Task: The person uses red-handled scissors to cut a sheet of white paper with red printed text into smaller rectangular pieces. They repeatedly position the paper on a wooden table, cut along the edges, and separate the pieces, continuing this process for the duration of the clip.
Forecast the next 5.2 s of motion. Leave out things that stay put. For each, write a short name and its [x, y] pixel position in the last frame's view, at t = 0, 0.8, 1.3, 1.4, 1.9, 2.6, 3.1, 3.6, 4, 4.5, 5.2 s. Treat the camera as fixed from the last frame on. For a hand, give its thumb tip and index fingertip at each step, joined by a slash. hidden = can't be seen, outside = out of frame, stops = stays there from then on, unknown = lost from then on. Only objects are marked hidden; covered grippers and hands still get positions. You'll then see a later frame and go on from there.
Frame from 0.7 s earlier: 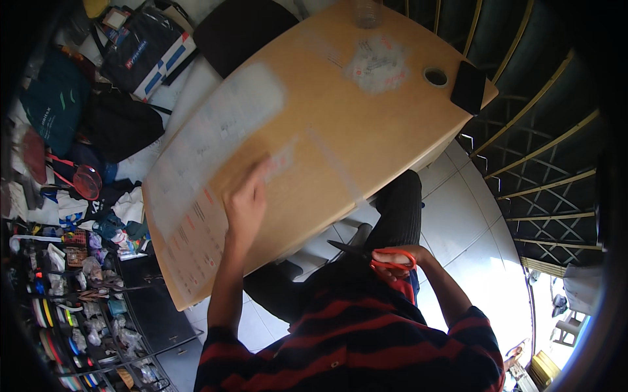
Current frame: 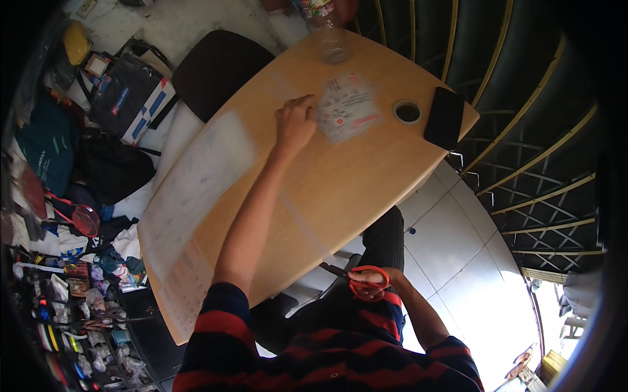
red-handled scissors: [355, 278] [355, 278] [355, 275] [356, 276] [359, 275] [354, 283] [333, 313] [317, 316] [310, 309] [310, 308] [306, 303]
translucent sheet with red print: [186, 289] [186, 289] [186, 289] [186, 289] [186, 289] [193, 293] [223, 293] [225, 287] stops
small printed paper piece: [331, 104] [342, 111] stops
thin translucent paper strip: [302, 223] [295, 219] [282, 84] [291, 92] [290, 94] [287, 110] stops
left hand: [321, 110]/[320, 99] [301, 233]/[297, 204] [280, 95]/[285, 71] [291, 104]/[296, 80] [289, 103]/[291, 96] [212, 289]/[203, 282] [273, 301]/[251, 280] [276, 293]/[263, 279] [276, 291]/[270, 291] stops
right hand: [350, 271]/[370, 291] [350, 271]/[369, 290] [351, 270]/[368, 290] [351, 271]/[368, 291] [353, 268]/[370, 288] [353, 279]/[369, 296] [334, 330]/[347, 329] [311, 324]/[332, 334] [304, 317]/[324, 330] [301, 314]/[329, 330] [299, 304]/[332, 330]

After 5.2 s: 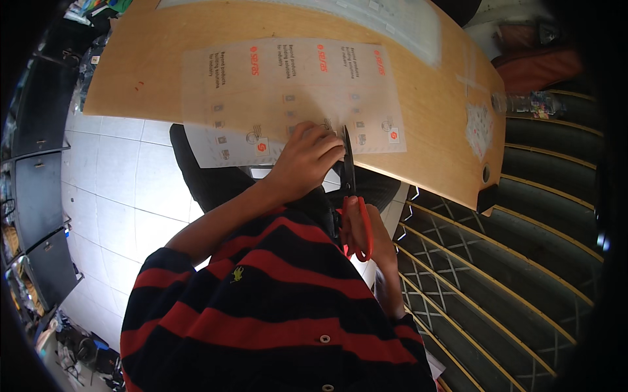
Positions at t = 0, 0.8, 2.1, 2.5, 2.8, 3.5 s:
red-handled scissors: [353, 197] [359, 192] [359, 170] [357, 167] [357, 164] [357, 152]
translucent sheet with red print: [296, 100] [283, 97] [278, 96] stops
left hand: [334, 159]/[340, 153] [325, 117]/[322, 97] [328, 113]/[317, 78] [332, 115]/[318, 79] unknown
right hand: [352, 193]/[347, 239] [358, 190]/[357, 229] [356, 169]/[363, 215] [353, 164]/[358, 205] [353, 160]/[359, 201] [352, 146]/[360, 193]

